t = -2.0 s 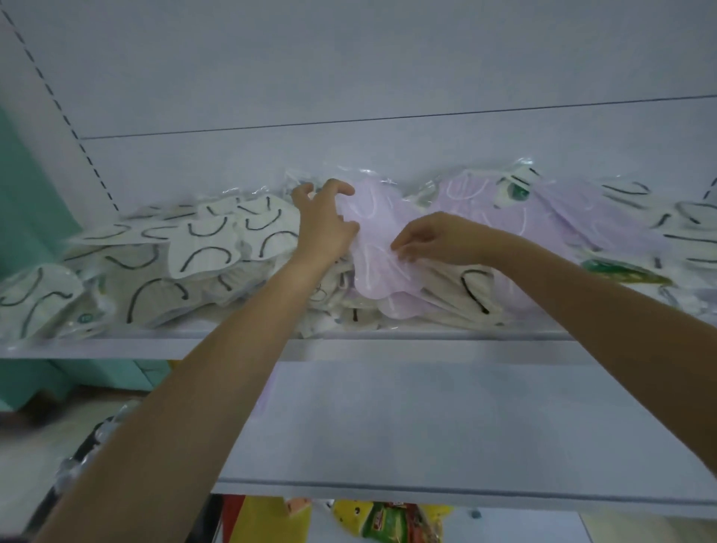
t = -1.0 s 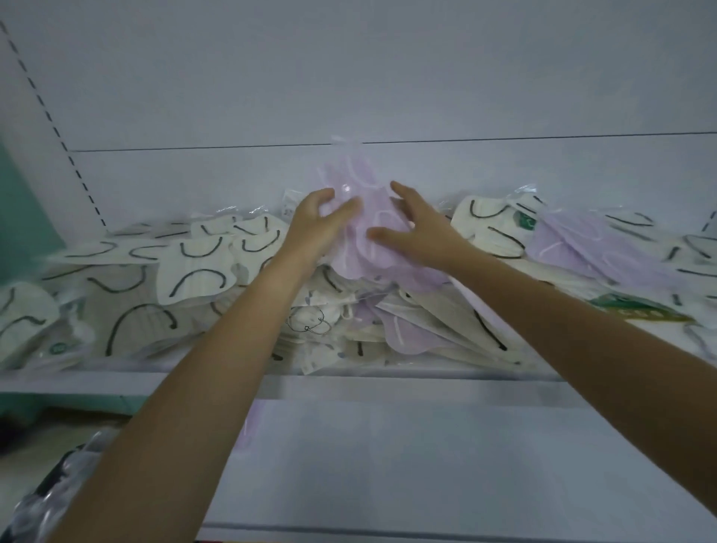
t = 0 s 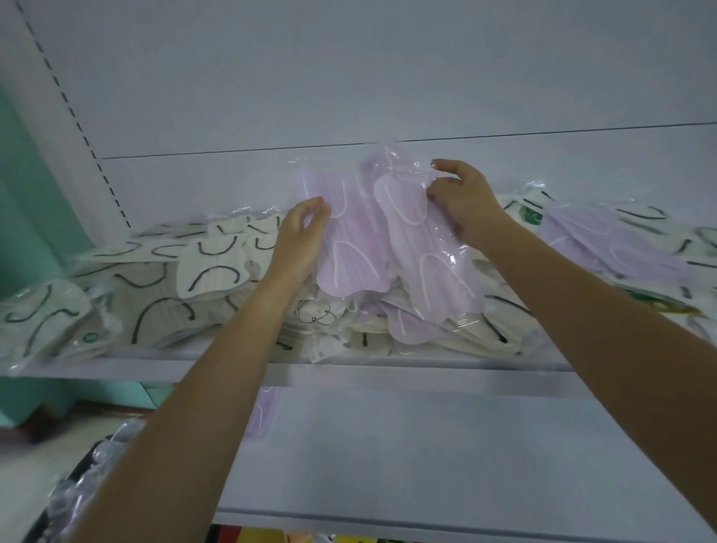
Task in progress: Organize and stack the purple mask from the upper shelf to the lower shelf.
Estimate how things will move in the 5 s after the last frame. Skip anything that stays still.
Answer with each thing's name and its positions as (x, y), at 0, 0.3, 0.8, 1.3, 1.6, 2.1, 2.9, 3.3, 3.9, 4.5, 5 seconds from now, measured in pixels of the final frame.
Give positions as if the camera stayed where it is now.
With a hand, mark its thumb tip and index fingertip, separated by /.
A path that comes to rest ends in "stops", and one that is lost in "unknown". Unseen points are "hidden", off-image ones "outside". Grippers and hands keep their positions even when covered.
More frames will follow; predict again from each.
stack of purple masks: (347, 235) (345, 228) (373, 247) (296, 241) (296, 242) (296, 236) (511, 234) (512, 247) (522, 252) (520, 240) (486, 243)
left hand: (324, 203)/(323, 196) (321, 188)/(320, 193) (337, 206)/(332, 188) (270, 233)/(267, 201) (267, 237)/(267, 206) (267, 220)/(259, 198) (489, 230)/(489, 189) (496, 242)/(495, 210) (507, 250)/(501, 214) (501, 243)/(491, 206) (467, 249)/(460, 219)
right hand: (427, 189)/(427, 166) (429, 183)/(427, 165) (400, 191)/(418, 194) (380, 265)/(392, 256) (371, 256)/(397, 233) (395, 209)/(390, 178) (605, 258)/(608, 266) (606, 264)/(618, 239) (620, 241)/(607, 206) (577, 217)/(584, 205) (601, 230)/(589, 202)

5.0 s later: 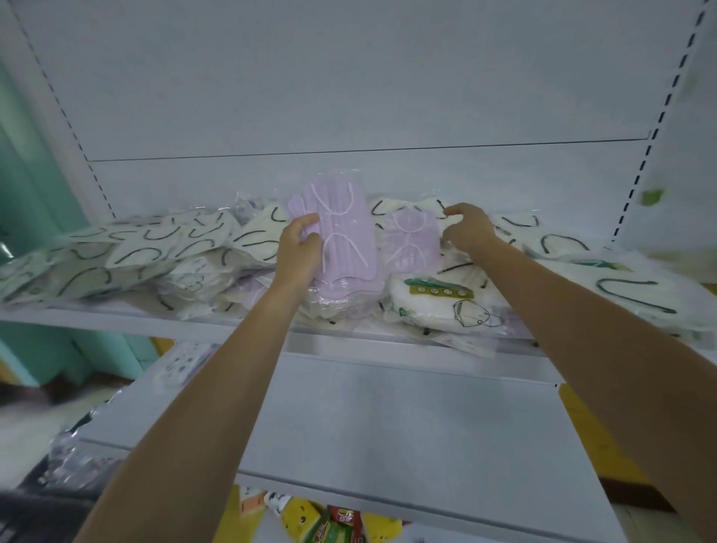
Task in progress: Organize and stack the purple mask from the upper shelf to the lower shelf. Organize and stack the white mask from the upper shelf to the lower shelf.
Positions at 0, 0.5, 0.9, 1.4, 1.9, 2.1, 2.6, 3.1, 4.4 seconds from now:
stack of purple masks: (339, 237) (329, 242) (268, 252) (39, 474) (148, 426) (181, 382) (210, 361) (206, 369) (206, 369)
left hand: (310, 240)/(315, 217) (299, 244)/(301, 218) (237, 244)/(229, 228) (6, 489)/(11, 437) (124, 446)/(133, 421) (162, 395)/(166, 377) (201, 390)/(205, 373) (157, 410)/(162, 387) (299, 295)/(303, 283)
right hand: (449, 232)/(449, 208) (440, 194)/(430, 170) (296, 222)/(287, 195) (60, 473)/(102, 418) (154, 448)/(167, 433) (189, 400)/(212, 378) (215, 380)/(229, 368) (199, 403)/(214, 378) (328, 301)/(337, 284)

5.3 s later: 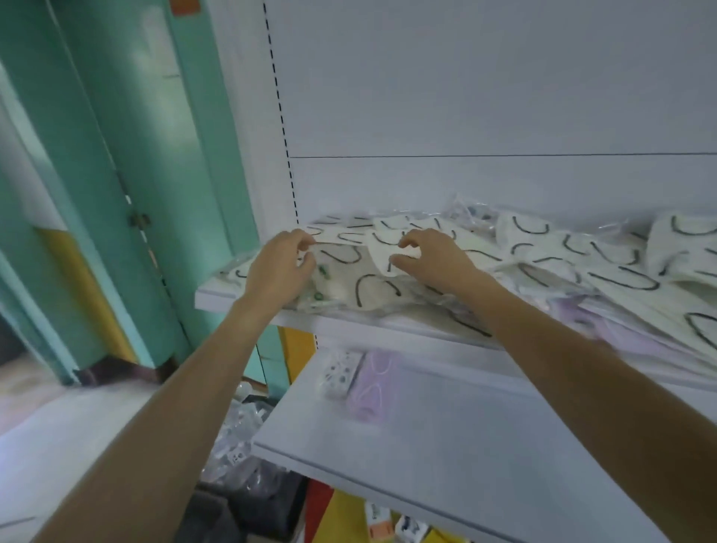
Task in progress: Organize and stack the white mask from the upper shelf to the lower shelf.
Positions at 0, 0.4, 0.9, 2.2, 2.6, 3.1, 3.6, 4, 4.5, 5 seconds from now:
stack of white masks with black loops: (392, 251) (383, 243) (283, 232) (268, 238) (265, 250) (330, 212) (367, 178) (379, 232) (384, 243) (383, 238)
left hand: (310, 252)/(311, 242) (340, 250)/(341, 242) (264, 235)/(263, 202) (239, 244)/(232, 213) (229, 248)/(238, 227) (322, 215)/(304, 190) (362, 189)/(352, 159) (385, 232)/(389, 228) (373, 247)/(366, 225) (378, 248)/(359, 220)
right hand: (389, 256)/(398, 242) (384, 254)/(391, 260) (310, 243)/(315, 236) (323, 226)/(331, 214) (344, 207)/(345, 224) (389, 243)/(405, 220) (472, 227)/(472, 252) (394, 233)/(383, 247) (459, 232)/(464, 237) (424, 223)/(418, 224)

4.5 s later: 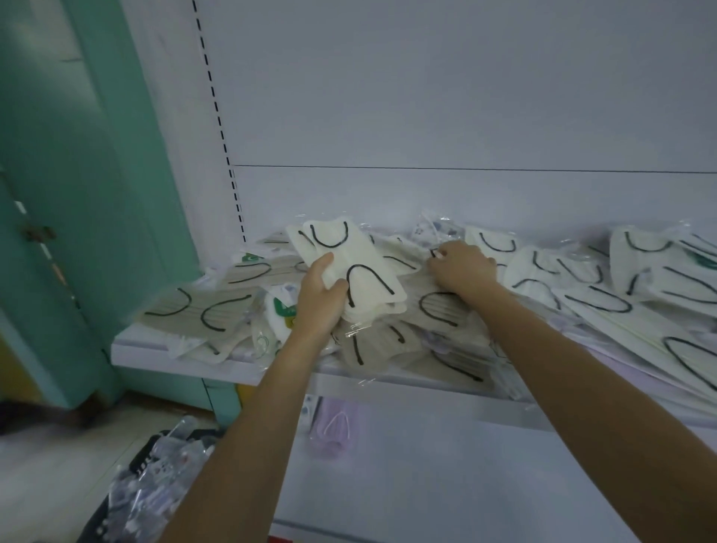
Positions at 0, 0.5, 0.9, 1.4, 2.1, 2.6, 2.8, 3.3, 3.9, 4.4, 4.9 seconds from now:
stack of white masks with black loops: (353, 269) (351, 264) (351, 268) (352, 267) (389, 211) (416, 248) (424, 258) (430, 272) (432, 267) (436, 260) (485, 220)
left hand: (342, 278)/(332, 251) (349, 279)/(323, 246) (346, 279)/(327, 245) (350, 253)/(342, 245) (383, 235)/(364, 176) (413, 244)/(400, 226) (422, 258)/(403, 234) (406, 287)/(412, 259) (424, 283)/(395, 246) (436, 238)/(438, 258) (477, 245)/(463, 191)
right hand: (434, 255)/(437, 259) (398, 248)/(390, 247) (397, 287)/(395, 273) (395, 236)/(395, 238) (500, 284)/(512, 293) (479, 233)/(466, 228) (449, 245)/(440, 235) (510, 258)/(526, 278) (491, 279)/(508, 289) (464, 264)/(458, 272) (585, 333)/(589, 303)

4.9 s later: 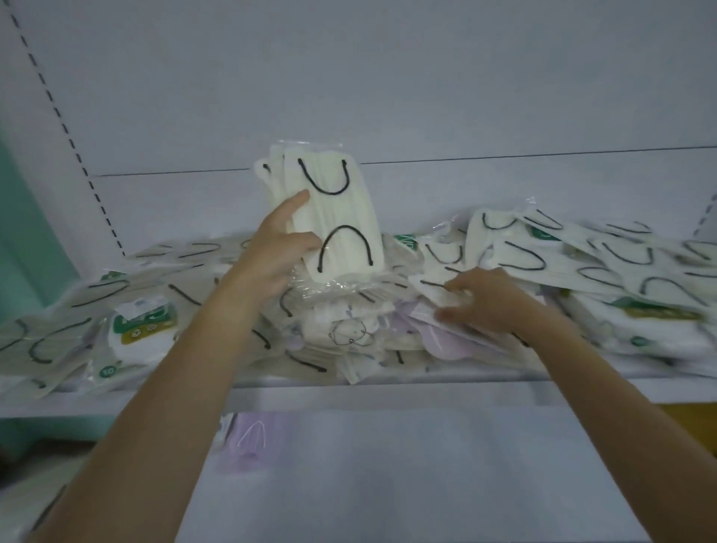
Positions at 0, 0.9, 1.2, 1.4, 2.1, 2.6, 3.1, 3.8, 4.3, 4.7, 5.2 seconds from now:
stack of white masks with black loops: (328, 215) (373, 256) (372, 260) (376, 255) (273, 269) outside (297, 489) (303, 425) (304, 434) stops
left hand: (320, 240)/(305, 188) (364, 269)/(343, 214) (371, 267)/(355, 235) (387, 231)/(363, 236) (262, 297)/(265, 268) outside/(131, 540) (285, 496)/(283, 475) (292, 469)/(296, 452) (284, 495)/(279, 461) outside/(260, 512) (395, 405)/(395, 360)
right hand: (431, 312)/(441, 283) (445, 296)/(471, 300) (465, 256)/(459, 267) (424, 245)/(420, 240) (300, 292)/(322, 239) outside/(246, 535) (313, 506)/(330, 467) (313, 430)/(318, 422) (324, 455)/(336, 425) (248, 527)/(240, 484) (503, 340)/(487, 310)

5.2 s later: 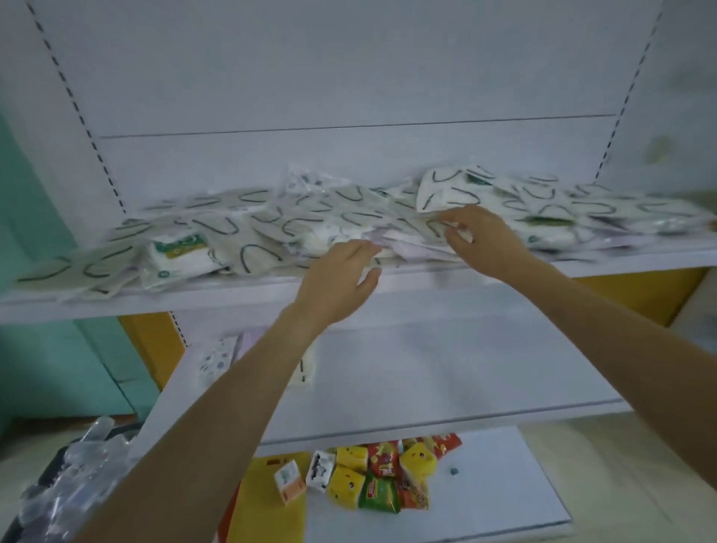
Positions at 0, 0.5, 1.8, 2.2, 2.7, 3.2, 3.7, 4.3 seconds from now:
stack of white masks with black loops: (446, 190) (451, 192) (386, 200) (423, 181) (457, 210) (454, 210) (454, 221) (443, 200)
left hand: (380, 267)/(378, 248) (453, 216)/(450, 203) (409, 153)/(393, 160) (424, 170)/(417, 147) (466, 181)/(463, 176) (454, 197)/(455, 172) (454, 208)/(450, 193) (451, 192)/(442, 168)
right hand: (446, 229)/(436, 215) (491, 211)/(488, 196) (450, 185)/(441, 187) (490, 191)/(484, 174) (541, 180)/(528, 188) (535, 211)/(555, 204) (541, 176)/(526, 171) (522, 206)/(533, 206)

